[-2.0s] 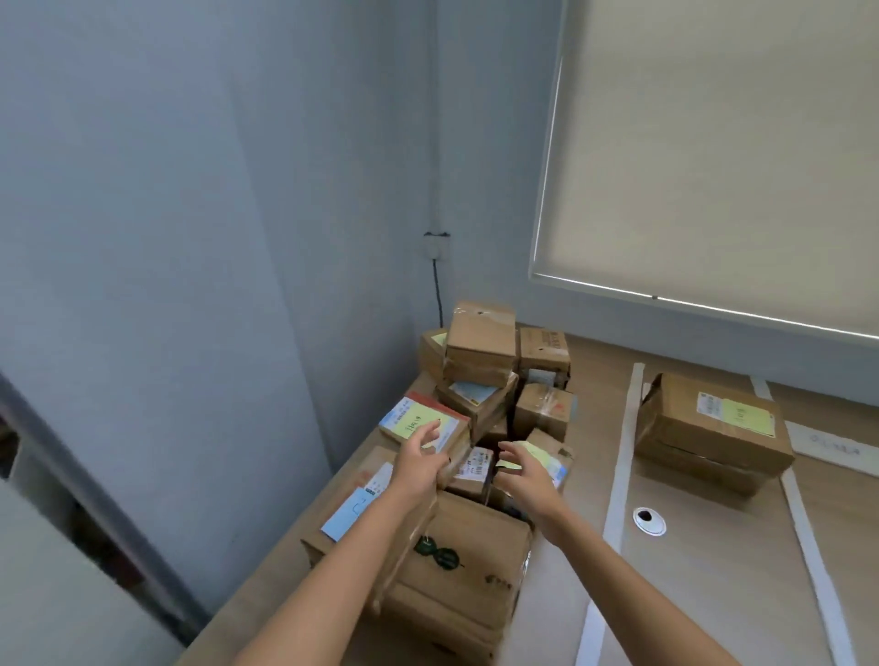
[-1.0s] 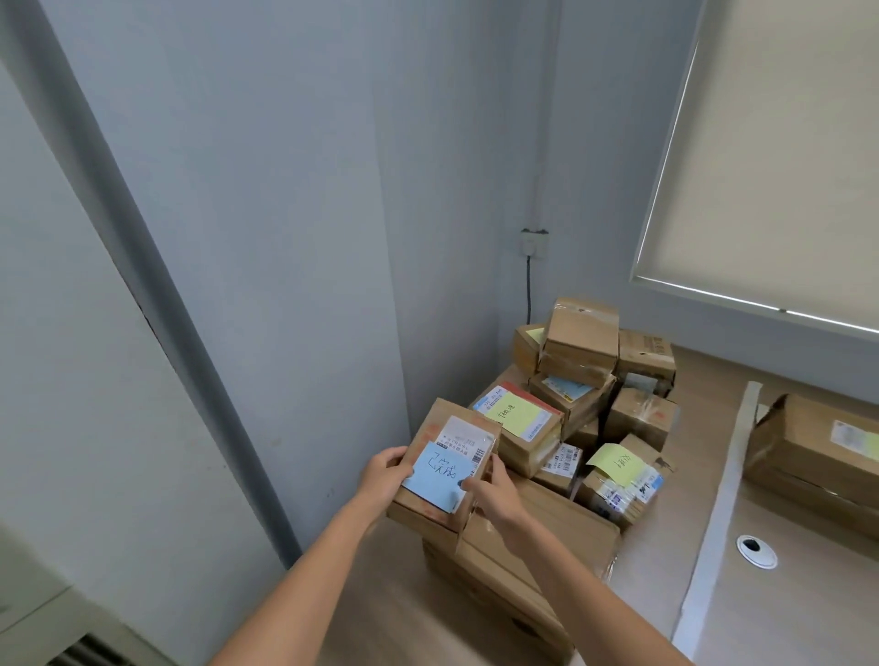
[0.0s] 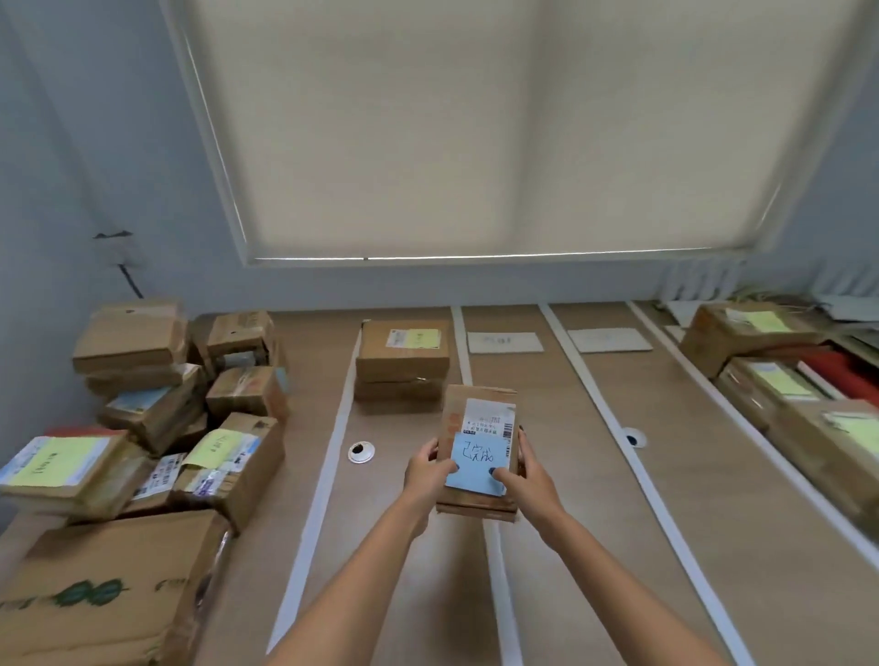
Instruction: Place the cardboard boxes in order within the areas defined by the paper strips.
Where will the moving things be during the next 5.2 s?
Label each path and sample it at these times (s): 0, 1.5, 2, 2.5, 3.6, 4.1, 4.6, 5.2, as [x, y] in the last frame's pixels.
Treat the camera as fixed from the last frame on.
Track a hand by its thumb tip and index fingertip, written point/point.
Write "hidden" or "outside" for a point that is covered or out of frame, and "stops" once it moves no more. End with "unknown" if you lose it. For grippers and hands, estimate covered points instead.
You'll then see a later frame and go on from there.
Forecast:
oblong cardboard box with blue note: [479, 450] [677, 446] [624, 389] [606, 364] [616, 363] stops
small taped box with yellow note: [228, 467] [228, 467] [228, 467] [228, 467] [228, 467] [228, 467] [237, 458] [251, 454]
left hand: [452, 465]/[453, 442] [692, 447]/[668, 425] [633, 382]/[616, 368] [614, 363]/[599, 351] [532, 409]/[514, 374] [328, 440]/[317, 398] [203, 469]/[203, 431] [214, 469]/[213, 450]
right hand: [492, 470]/[506, 426] [728, 449]/[718, 429] [666, 384]/[660, 373] [649, 361]/[646, 350] [544, 405]/[545, 375] [350, 460]/[359, 421] [256, 463]/[276, 434] [232, 477]/[235, 458]

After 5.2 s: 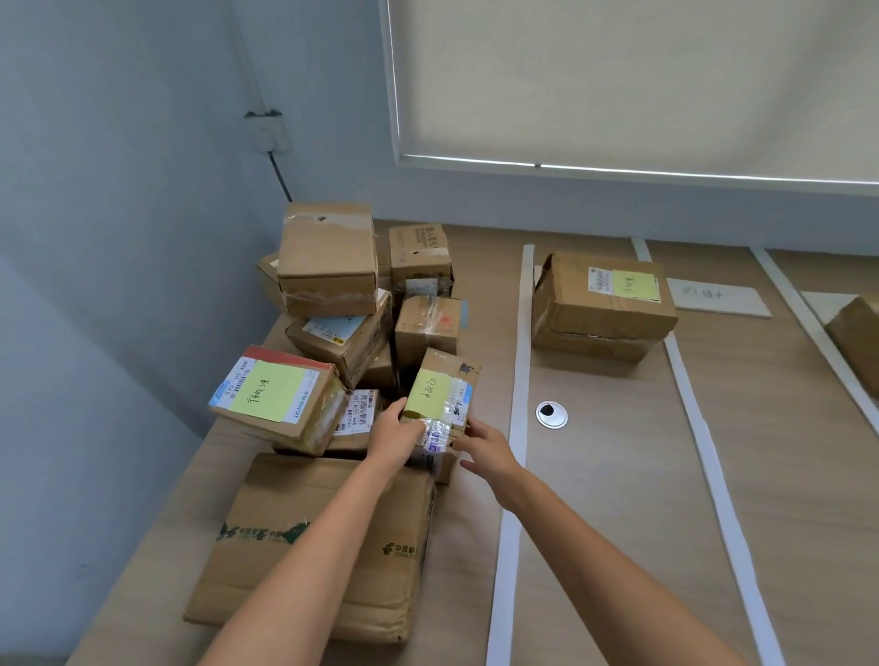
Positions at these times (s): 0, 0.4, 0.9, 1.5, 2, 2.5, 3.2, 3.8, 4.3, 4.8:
small taped box with yellow note: [442, 402] [539, 412] [768, 450] [757, 448] [712, 356] [726, 332] stops
left hand: [421, 423]/[411, 396] [536, 432]/[535, 400] [837, 484]/[802, 436] [833, 472]/[777, 432] [744, 364]/[716, 339] [767, 346]/[727, 327] [732, 423]/[700, 379] [338, 443]/[328, 395] [190, 441]/[170, 409] [225, 402]/[211, 382]
right hand: [447, 440]/[444, 415] [573, 443]/[563, 413] outside/[853, 457] [867, 488]/[847, 457] [792, 369]/[781, 358] [814, 353]/[809, 342] [761, 428]/[745, 398] [429, 449]/[426, 414] [317, 437]/[328, 404] [301, 419]/[321, 391]

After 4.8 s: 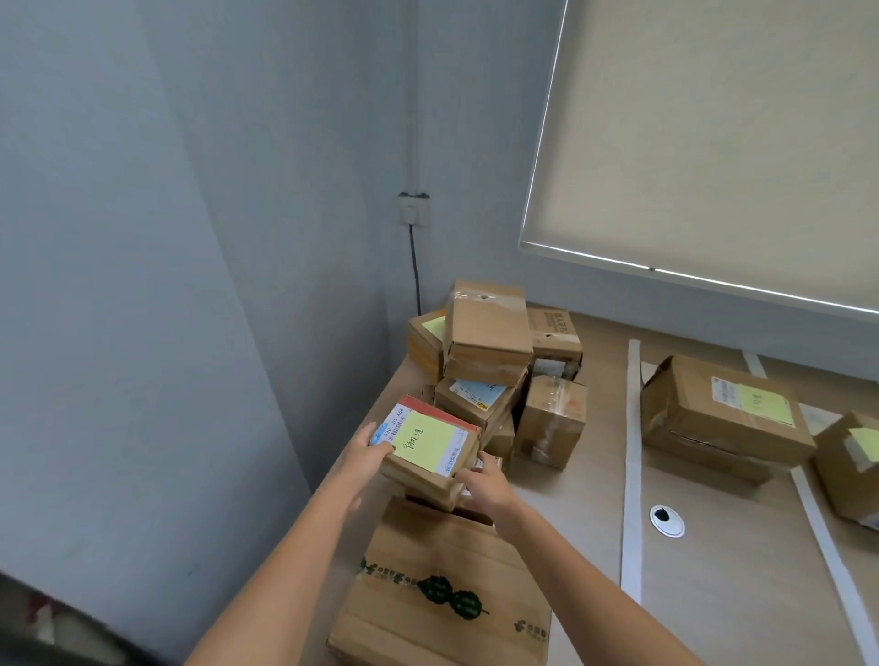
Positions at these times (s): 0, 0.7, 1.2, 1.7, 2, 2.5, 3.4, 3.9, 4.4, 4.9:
red-edged box with yellow note: [426, 450] [486, 477] [710, 508] [729, 502] [704, 485] [708, 478] stops
large box with green leaf print: [446, 590] [446, 590] [446, 590] [446, 590] [446, 590] [446, 590] [446, 590] [446, 590] [453, 596] [465, 611]
left hand: [391, 444]/[373, 422] [453, 488]/[465, 475] [698, 527]/[686, 495] [723, 519]/[712, 480] [691, 497]/[682, 464] [716, 478]/[685, 443] [661, 480]/[645, 416] [452, 543]/[443, 491] [379, 565]/[368, 514] [387, 588]/[390, 569]
right hand: [453, 473]/[465, 450] [537, 502]/[538, 476] [803, 551]/[796, 516] [808, 534]/[812, 507] [760, 510]/[768, 489] [772, 511]/[784, 483] [713, 497]/[723, 443] [559, 589]/[575, 547] [526, 616]/[555, 598] [547, 629]/[560, 611]

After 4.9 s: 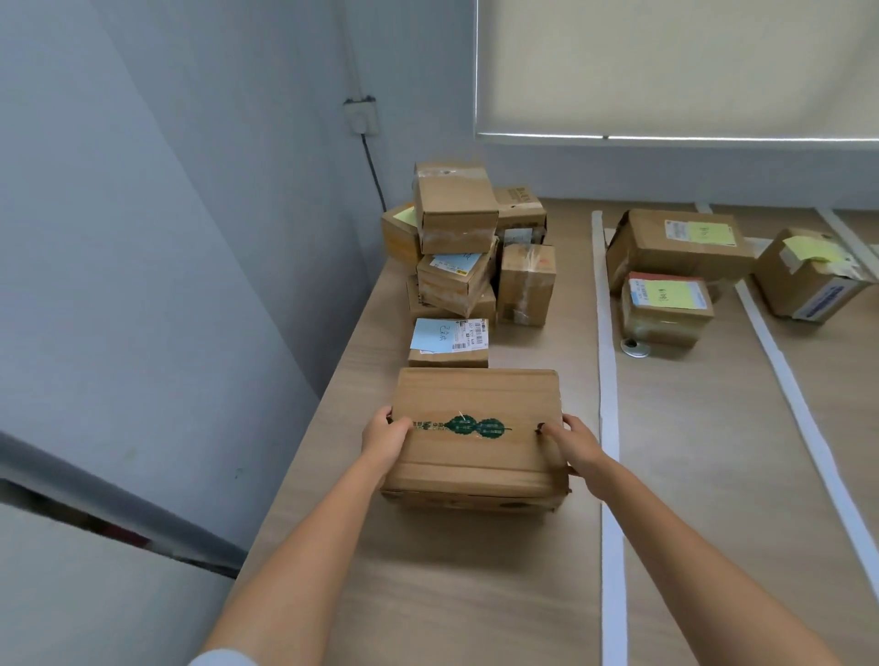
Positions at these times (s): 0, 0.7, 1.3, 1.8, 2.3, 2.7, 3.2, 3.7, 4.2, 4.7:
large box with green leaf print: [477, 437] [677, 375] [738, 361] [839, 351] outside outside outside outside outside outside
left hand: [408, 421]/[408, 410] [580, 351]/[584, 346] [711, 340]/[696, 333] [866, 362]/[808, 318] outside outside outside outside outside outside
right hand: [542, 422]/[552, 415] outside/[859, 345] outside outside outside outside outside outside outside outside

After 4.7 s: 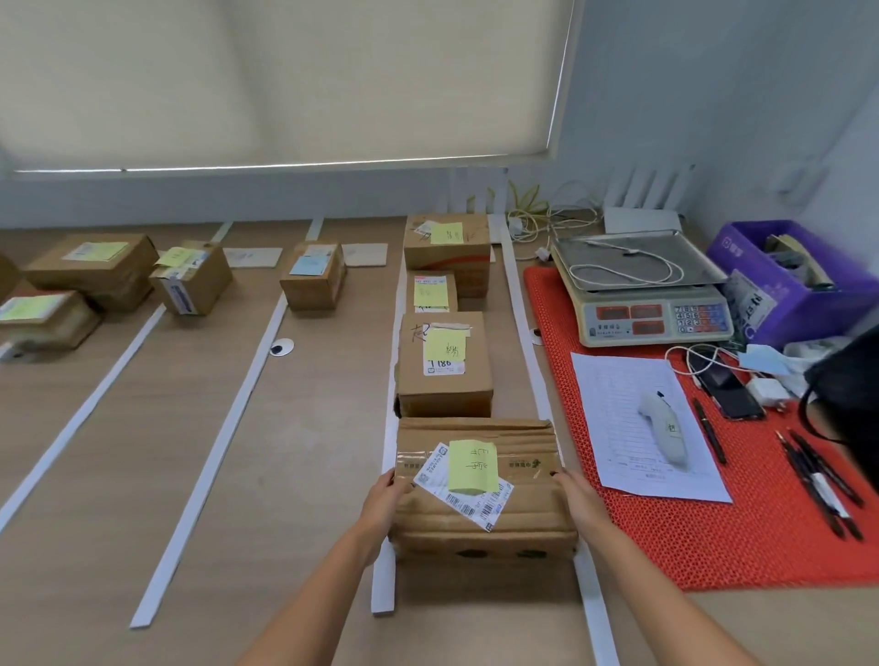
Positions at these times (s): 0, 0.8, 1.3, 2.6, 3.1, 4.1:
large box with green leaf print: [482, 488] [489, 458] stops
left hand: [409, 479]/[409, 468] [297, 329]/[292, 302] [38, 331]/[47, 298] outside outside outside
right hand: [554, 471]/[551, 466] [393, 322]/[399, 294] [123, 340]/[139, 306] outside outside outside

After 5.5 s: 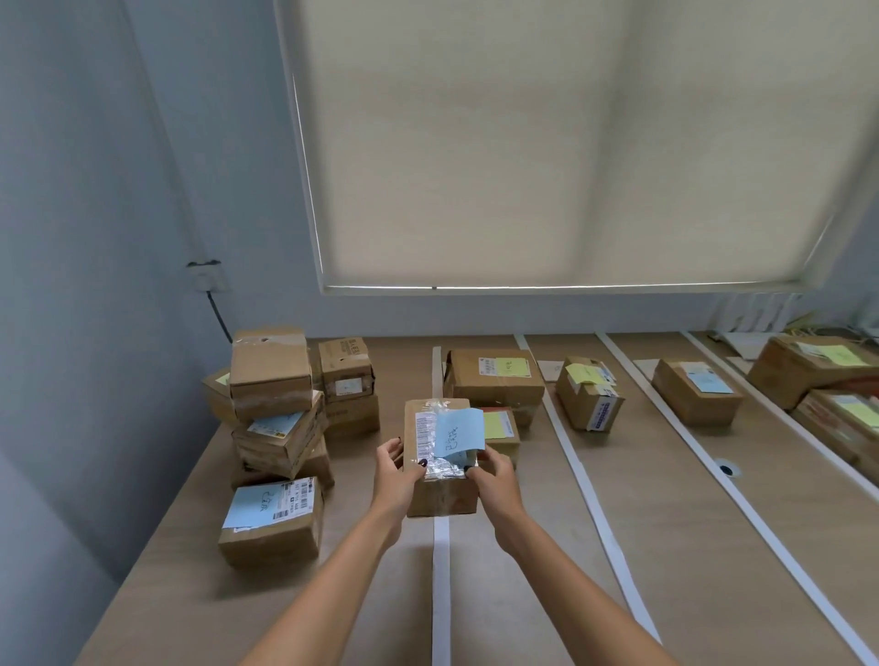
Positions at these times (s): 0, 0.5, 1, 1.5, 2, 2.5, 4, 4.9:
small clear-taped box with blue note: [442, 456] [503, 472] [680, 457] [791, 453] [842, 439] [787, 375] [764, 388] [764, 388]
left hand: [423, 463]/[400, 440] [485, 484]/[470, 449] [675, 474]/[647, 444] [803, 469]/[753, 444] [857, 455]/[822, 435] [789, 386]/[762, 373] [830, 391]/[805, 365] [745, 463]/[702, 425]
right hand: [468, 467]/[474, 443] [529, 490]/[523, 464] [714, 468]/[701, 438] [819, 467]/[811, 446] [873, 456]/[856, 441] [814, 388]/[803, 378] [861, 399]/[843, 375] [762, 458]/[744, 419]

